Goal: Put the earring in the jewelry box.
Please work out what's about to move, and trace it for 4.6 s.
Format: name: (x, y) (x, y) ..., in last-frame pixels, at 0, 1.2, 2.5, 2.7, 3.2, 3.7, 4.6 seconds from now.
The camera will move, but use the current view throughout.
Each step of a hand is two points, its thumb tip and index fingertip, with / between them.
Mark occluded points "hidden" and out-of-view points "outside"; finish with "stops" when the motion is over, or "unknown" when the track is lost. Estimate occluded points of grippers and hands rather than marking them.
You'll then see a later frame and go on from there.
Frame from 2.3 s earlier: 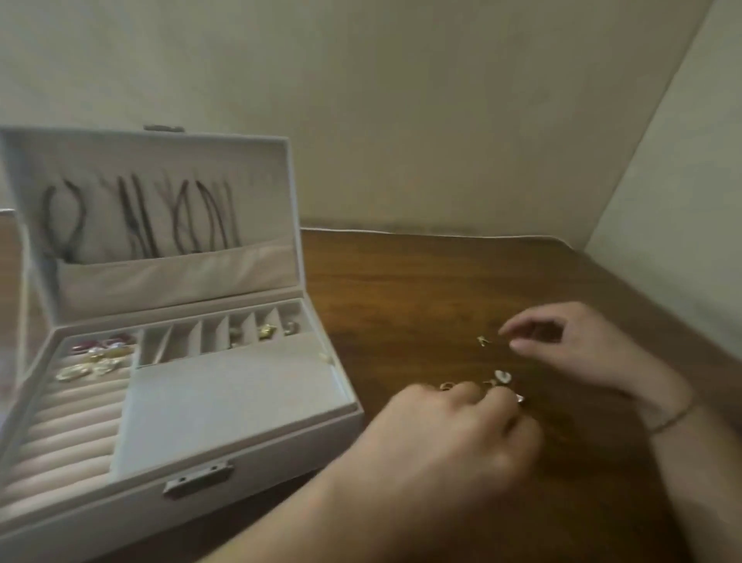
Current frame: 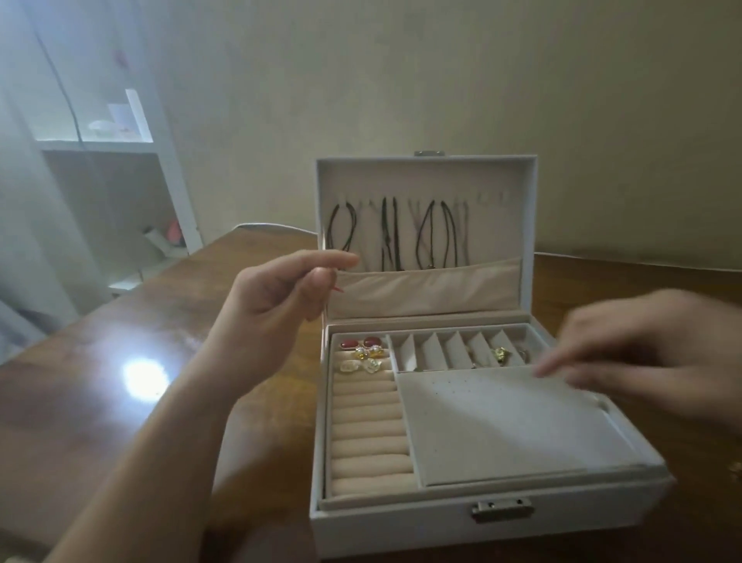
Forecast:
pearl earring: hidden hidden hidden hidden (353, 337) (334, 366) (335, 380)

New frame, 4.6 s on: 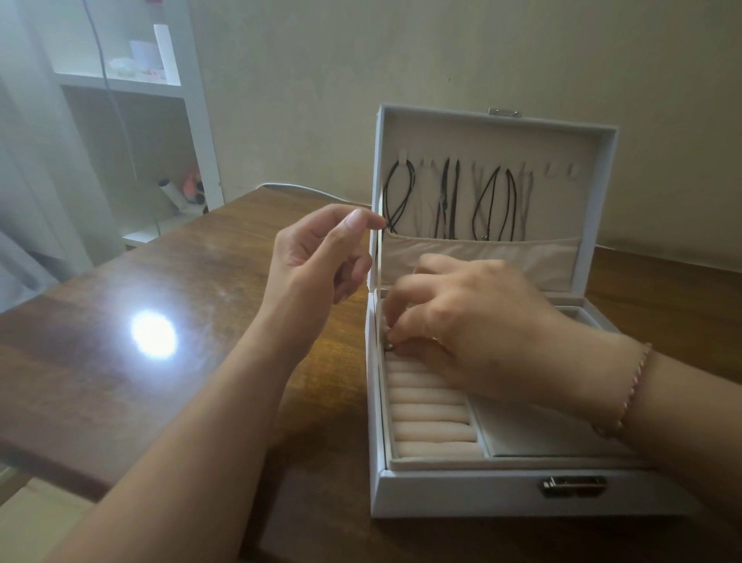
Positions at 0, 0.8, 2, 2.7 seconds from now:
gold hoop earring: hidden outside hidden (367, 221)
gold hoop earring: hidden outside hidden (434, 345)
left hand: (359, 209)/(384, 228) (411, 264)/(413, 266) outside (385, 224)/(375, 225)
right hand: (395, 346)/(388, 352) outside outside (439, 358)/(434, 348)

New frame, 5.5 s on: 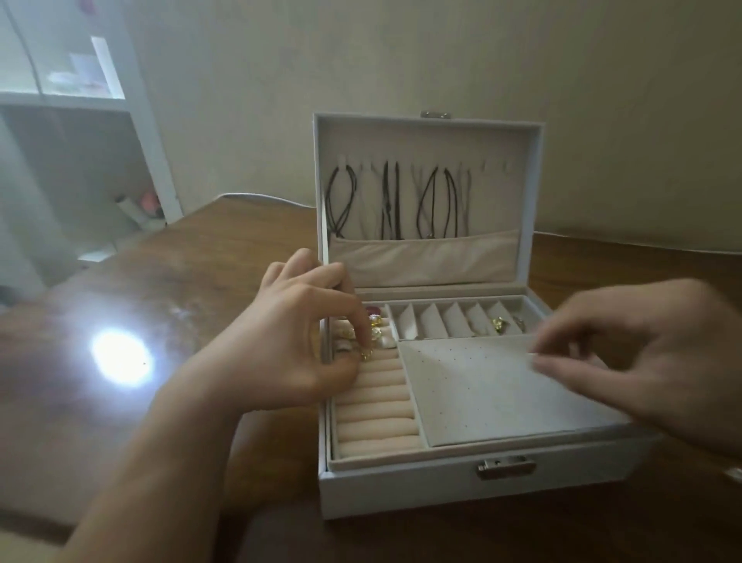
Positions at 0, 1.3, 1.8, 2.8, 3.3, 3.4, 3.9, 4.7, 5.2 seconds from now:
crystal stud earring: hidden hidden hidden hidden outside outside (692, 349) (398, 362) (341, 369)
crystal stud earring: hidden hidden (733, 474) (733, 474) (737, 476) (712, 462) (576, 388) (318, 246) (278, 236)
left hand: (363, 359)/(374, 350) (371, 353)/(369, 347) (328, 290)/(369, 294) outside (731, 459)/(679, 425) outside/(681, 433) outside (343, 258)/(318, 258) (283, 241)/(271, 247)
right hand: (534, 393)/(511, 375) (378, 370)/(356, 354) (562, 247)/(558, 238) outside outside outside outside (396, 372)/(384, 354) (346, 374)/(338, 366)

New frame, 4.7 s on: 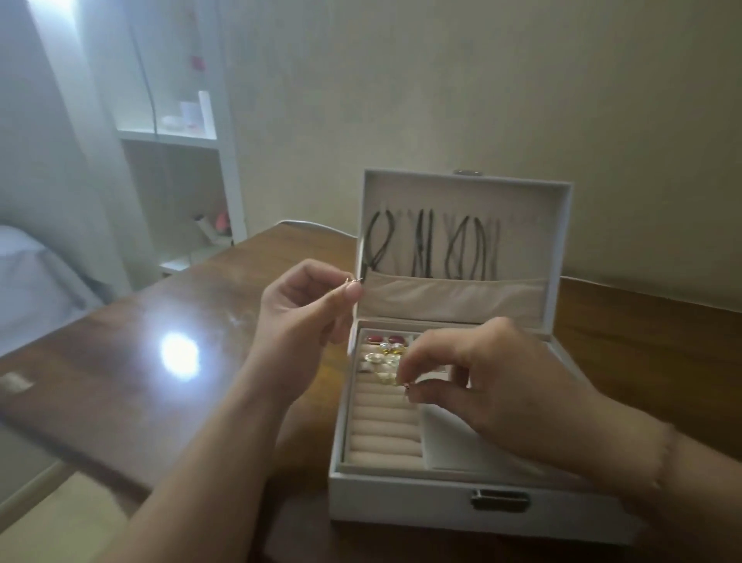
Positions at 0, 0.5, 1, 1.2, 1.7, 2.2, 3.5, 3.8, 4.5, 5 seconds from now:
crystal stud earring: (407, 388) (359, 387) stops
crystal stud earring: (349, 281) (319, 268) (321, 273) (365, 303) (391, 322) (400, 385) (405, 392) stops
white heart-shaped jewelry piece: outside outside outside outside outside outside outside outside (688, 464) (502, 385)
thin gold ring: hidden hidden hidden hidden hidden hidden (701, 536) (617, 472) (445, 342) (341, 263)
left hand: (368, 292)/(349, 290) (323, 273)/(313, 278) (336, 277)/(317, 278) (381, 317)/(365, 302) (409, 335)/(390, 313) (369, 379)/(372, 250) (425, 341)/(401, 277) outside (680, 388)/(657, 393) (344, 265)/(343, 275)
right hand: (404, 396)/(395, 379) (362, 392)/(356, 384) (369, 373)/(346, 372) (393, 305)/(387, 283) (392, 322)/(384, 317) (403, 379)/(388, 389) outside outside unknown

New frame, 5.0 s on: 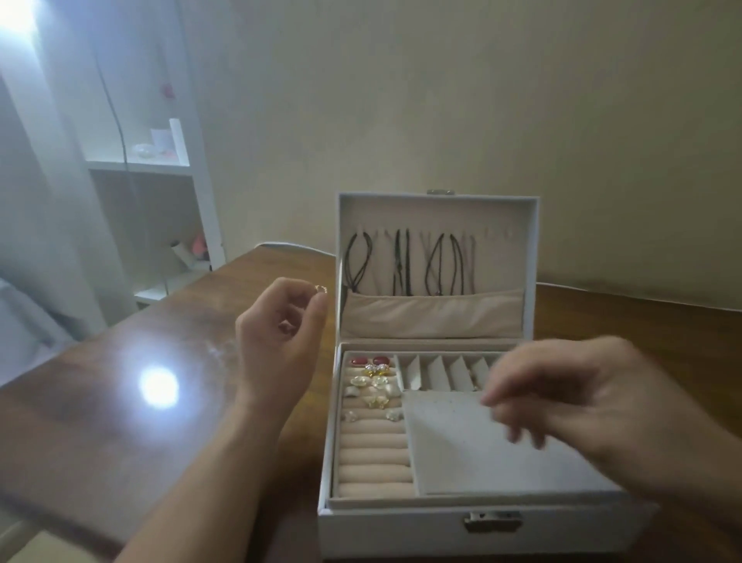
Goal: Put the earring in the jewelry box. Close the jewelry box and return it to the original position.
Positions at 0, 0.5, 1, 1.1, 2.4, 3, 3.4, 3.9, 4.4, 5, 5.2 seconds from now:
white jewelry box: (452, 383) (452, 383) (452, 383) (452, 383) (452, 383) (452, 383) (452, 383) (452, 383) (452, 383) (473, 442) (472, 443)
white heart-shaped jewelry piece: (487, 409) (360, 435) (361, 428) (362, 430) hidden hidden hidden (369, 431) (369, 431) hidden hidden
thin gold ring: (320, 290) (335, 308) (330, 305) (330, 305) (353, 432) (338, 447) (340, 447) (350, 447) (350, 447) hidden hidden
left hand: (324, 292)/(323, 302) (335, 310)/(331, 324) (333, 308)/(330, 321) (333, 308)/(329, 321) (285, 280)/(318, 315) (288, 279)/(319, 312) (297, 280)/(321, 314) (324, 295)/(345, 286) (315, 292)/(346, 284) (322, 378)/(367, 365) (359, 434)/(384, 371)
right hand: (473, 432)/(477, 421) (362, 427)/(347, 434) (354, 455)/(348, 439) (358, 442)/(348, 438) (358, 421)/(353, 426) (340, 449)/(336, 442) (337, 464)/(338, 454) (480, 300)/(471, 283) (589, 227)/(537, 250) outside/(608, 377) (702, 501)/(610, 394)

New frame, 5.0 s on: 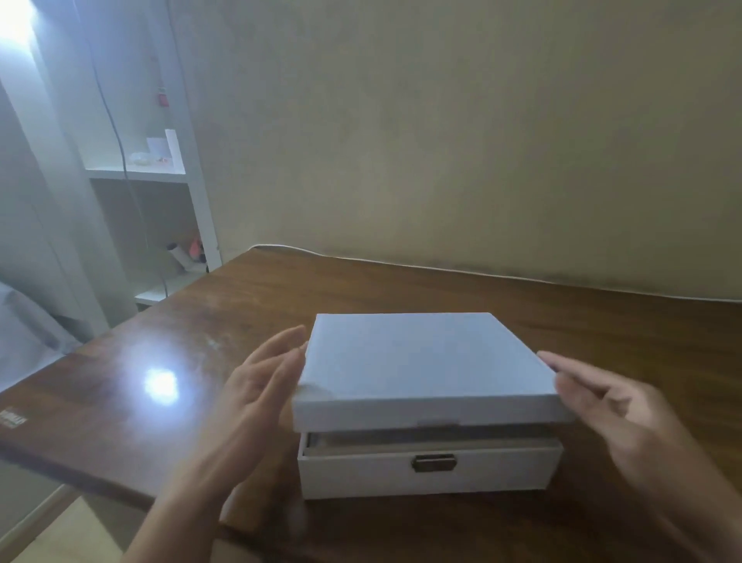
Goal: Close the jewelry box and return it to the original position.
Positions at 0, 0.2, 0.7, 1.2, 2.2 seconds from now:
white jewelry box: (427, 406) (426, 407) (427, 409) (395, 380) (273, 257)
left hand: (298, 351)/(336, 343) (326, 392)/(349, 348) (326, 429)/(327, 363) (359, 447)/(299, 343) (225, 262)/(212, 270)
right hand: (584, 390)/(529, 350) (562, 427)/(531, 364) (540, 423)/(516, 379) (431, 438)/(497, 332) (289, 272)/(301, 238)

